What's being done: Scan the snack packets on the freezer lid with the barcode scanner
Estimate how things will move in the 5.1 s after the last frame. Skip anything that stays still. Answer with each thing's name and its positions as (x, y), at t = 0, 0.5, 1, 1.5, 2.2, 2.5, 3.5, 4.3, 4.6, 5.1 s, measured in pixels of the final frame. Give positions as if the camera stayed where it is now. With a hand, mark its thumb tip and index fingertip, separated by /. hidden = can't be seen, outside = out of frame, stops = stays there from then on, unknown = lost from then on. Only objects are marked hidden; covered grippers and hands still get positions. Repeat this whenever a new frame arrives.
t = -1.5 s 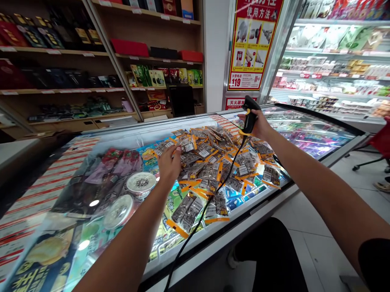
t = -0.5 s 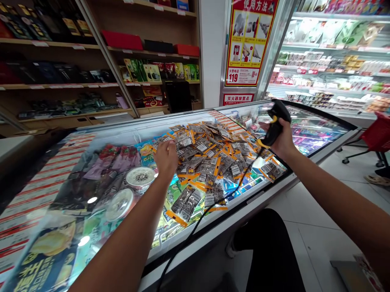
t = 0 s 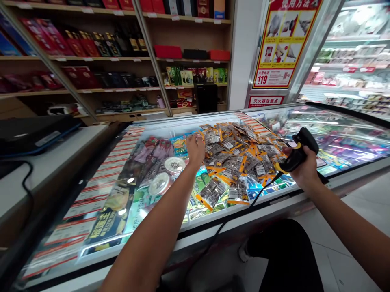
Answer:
black and yellow barcode scanner: (299, 151) (269, 133) (205, 149) (206, 164) (206, 162) (211, 149) (214, 144) (205, 165) (212, 148) (216, 141)
orange-edged snack packet: (195, 138) (177, 151) (163, 163) (164, 166) (162, 167) (152, 171) (91, 190) stops
orange-edged snack packet: (211, 192) (211, 192) (211, 192) (211, 192) (211, 192) (211, 192) (162, 173) (165, 171) (137, 167) (118, 173)
left hand: (198, 137)/(202, 137) (187, 148)/(187, 147) (176, 163)/(179, 155) (174, 167)/(176, 159) (171, 169)/(174, 160) unknown
right hand: (308, 148)/(293, 149) (272, 128)/(260, 127) (198, 141)/(205, 155) (197, 155)/(198, 168) (198, 153)/(199, 167) (205, 139)/(203, 150) (210, 134)/(205, 144) (196, 156)/(198, 170) (206, 139)/(204, 149) (213, 132)/(208, 141)

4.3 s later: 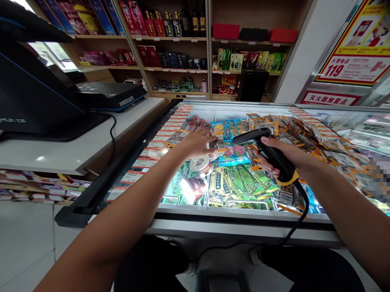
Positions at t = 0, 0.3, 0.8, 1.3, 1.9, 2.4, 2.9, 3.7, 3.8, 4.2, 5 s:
black and yellow barcode scanner: (271, 152) (284, 133) (289, 127) (269, 147) (270, 152) (280, 135) (278, 138) (273, 145) (273, 145) (271, 149) (274, 144)
orange-edged snack packet: (216, 147) (192, 136) (183, 137) stops
orange-edged snack packet: hidden hidden (258, 157) (227, 148) (222, 147) (191, 131) (194, 135) (194, 135) (194, 135) (194, 135) hidden
orange-edged snack packet: hidden hidden hidden hidden hidden hidden (231, 150) (231, 153) (236, 152) (236, 150) (196, 134)
left hand: (217, 151)/(219, 139) (200, 146)/(199, 135) (252, 183)/(263, 158) (225, 158)/(227, 150) (220, 153)/(222, 145) (212, 148)/(215, 135) (229, 161)/(234, 146) (233, 166)/(237, 155) (237, 180)/(244, 158) (232, 184)/(245, 158) (221, 154)/(217, 139)
right hand: (263, 138)/(258, 155) (282, 121)/(271, 133) (289, 115)/(276, 125) (264, 137)/(260, 150) (262, 139)/(259, 156) (277, 122)/(264, 134) (272, 125)/(264, 139) (267, 132)/(266, 150) (267, 132)/(268, 152) (264, 136)/(260, 152) (266, 132)/(265, 146)

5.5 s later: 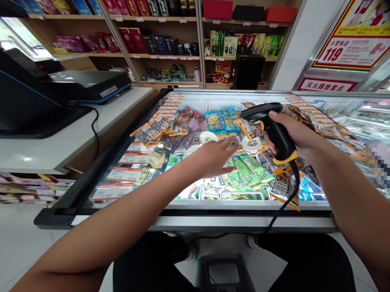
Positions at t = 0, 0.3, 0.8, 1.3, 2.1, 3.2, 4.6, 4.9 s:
black and yellow barcode scanner: (274, 128) (265, 138) (265, 135) (265, 132) (266, 136) (268, 128) stops
orange-edged snack packet: (230, 144) (224, 138) (219, 139) (196, 130) (169, 140) stops
orange-edged snack packet: hidden hidden hidden hidden (230, 139) (185, 130) stops
orange-edged snack packet: hidden hidden hidden hidden hidden (250, 162) (199, 127) hidden
left hand: (238, 172)/(240, 152) (236, 175)/(232, 148) (234, 166)/(224, 145) (221, 145)/(221, 134) (237, 174)/(237, 146) (244, 178)/(252, 164) (225, 152)/(226, 137) (235, 170)/(245, 149)
right hand: (268, 113)/(262, 132) (257, 122)/(253, 142) (260, 119)/(255, 138) (258, 123)/(256, 137) (258, 121)/(255, 141) (263, 114)/(255, 135) (260, 126)/(263, 137) (261, 118)/(255, 133)

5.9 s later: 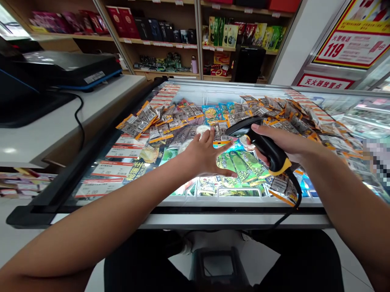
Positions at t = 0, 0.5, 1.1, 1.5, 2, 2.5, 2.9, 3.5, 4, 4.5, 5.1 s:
black and yellow barcode scanner: (262, 141) (278, 115) (272, 123) (267, 132) (267, 129) (271, 127) (271, 130) (264, 134) (268, 129) (270, 129) (275, 131)
orange-edged snack packet: (208, 124) (195, 115) (175, 109) stops
orange-edged snack packet: hidden (239, 118) (237, 128) (226, 122) (196, 112) stops
orange-edged snack packet: hidden hidden hidden hidden hidden (242, 138) (240, 136) (174, 143) stops
orange-edged snack packet: hidden hidden hidden hidden hidden hidden hidden (257, 156) (238, 132) (237, 131) (198, 122)
right hand: (252, 124)/(248, 146) (279, 97)/(259, 117) (267, 106)/(254, 129) (259, 115)/(254, 136) (261, 119)/(269, 135) (267, 107)/(255, 131) (266, 111)/(257, 135) (260, 121)/(258, 145) (265, 110)/(257, 135) (266, 110)/(256, 135) (267, 123)/(279, 137)

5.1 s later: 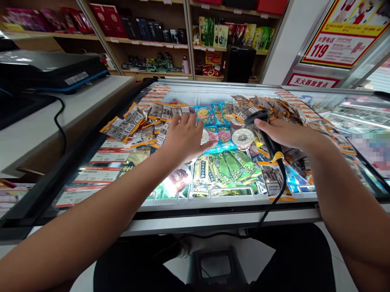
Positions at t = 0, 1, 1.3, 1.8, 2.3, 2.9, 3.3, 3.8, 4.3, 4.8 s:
black and yellow barcode scanner: (264, 131) (260, 132) (253, 132) (265, 127) (265, 131) (259, 129) (257, 135) (266, 128) (256, 127) (259, 136)
orange-edged snack packet: hidden (222, 138) (228, 140) (207, 130) (195, 125) (195, 125) (195, 125) hidden hidden hidden
orange-edged snack packet: hidden hidden hidden hidden hidden (236, 140) (233, 139) (195, 129) (198, 130) (198, 130)
left hand: (218, 144)/(206, 126) (237, 173)/(234, 140) (241, 181)/(231, 142) (231, 160)/(215, 132) (241, 178)/(244, 153) (238, 183)/(237, 153) (236, 181)/(234, 150) (224, 155)/(209, 134) (245, 189)/(246, 156) (241, 186)/(241, 153)
right hand: (255, 123)/(268, 136) (251, 113)/(247, 136) (249, 112)/(241, 136) (258, 113)/(260, 132) (256, 121)/(261, 136) (250, 116)/(252, 137) (247, 118)/(244, 140) (258, 121)/(269, 135) (253, 107)/(240, 129) (249, 113)/(242, 140)

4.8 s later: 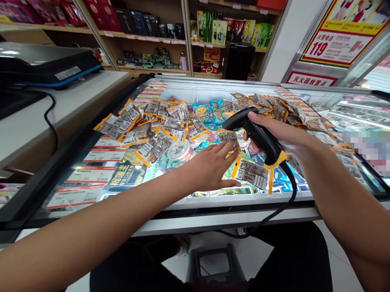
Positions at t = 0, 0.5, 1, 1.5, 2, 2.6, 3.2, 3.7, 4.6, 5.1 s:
black and yellow barcode scanner: (259, 134) (262, 122) (265, 120) (258, 131) (263, 115) (249, 123) (262, 123) (268, 131) (249, 118) (260, 121)
orange-edged snack packet: (229, 140) (192, 122) (195, 129) (195, 129) hidden hidden hidden hidden hidden hidden
orange-edged snack packet: (252, 174) (252, 174) (237, 144) (228, 136) (207, 128) (194, 121) (190, 123) (190, 123) hidden hidden
orange-edged snack packet: hidden hidden hidden hidden hidden (236, 125) (232, 137) (223, 131) (199, 118) (199, 120)
left hand: (241, 185)/(241, 151) (229, 156)/(210, 133) (242, 194)/(247, 160) (235, 179)/(228, 153) (227, 157)/(214, 136) (225, 151)/(216, 130) (236, 173)/(240, 145) (230, 164)/(231, 138) (223, 153)/(223, 130) (230, 165)/(228, 138)
right hand: (249, 110)/(242, 139) (260, 98)/(244, 121) (260, 97)/(248, 121) (250, 111)/(241, 134) (260, 101)/(256, 117) (247, 112)/(240, 124) (256, 103)/(246, 126) (254, 111)/(251, 134) (246, 110)/(245, 127) (254, 101)/(245, 123)

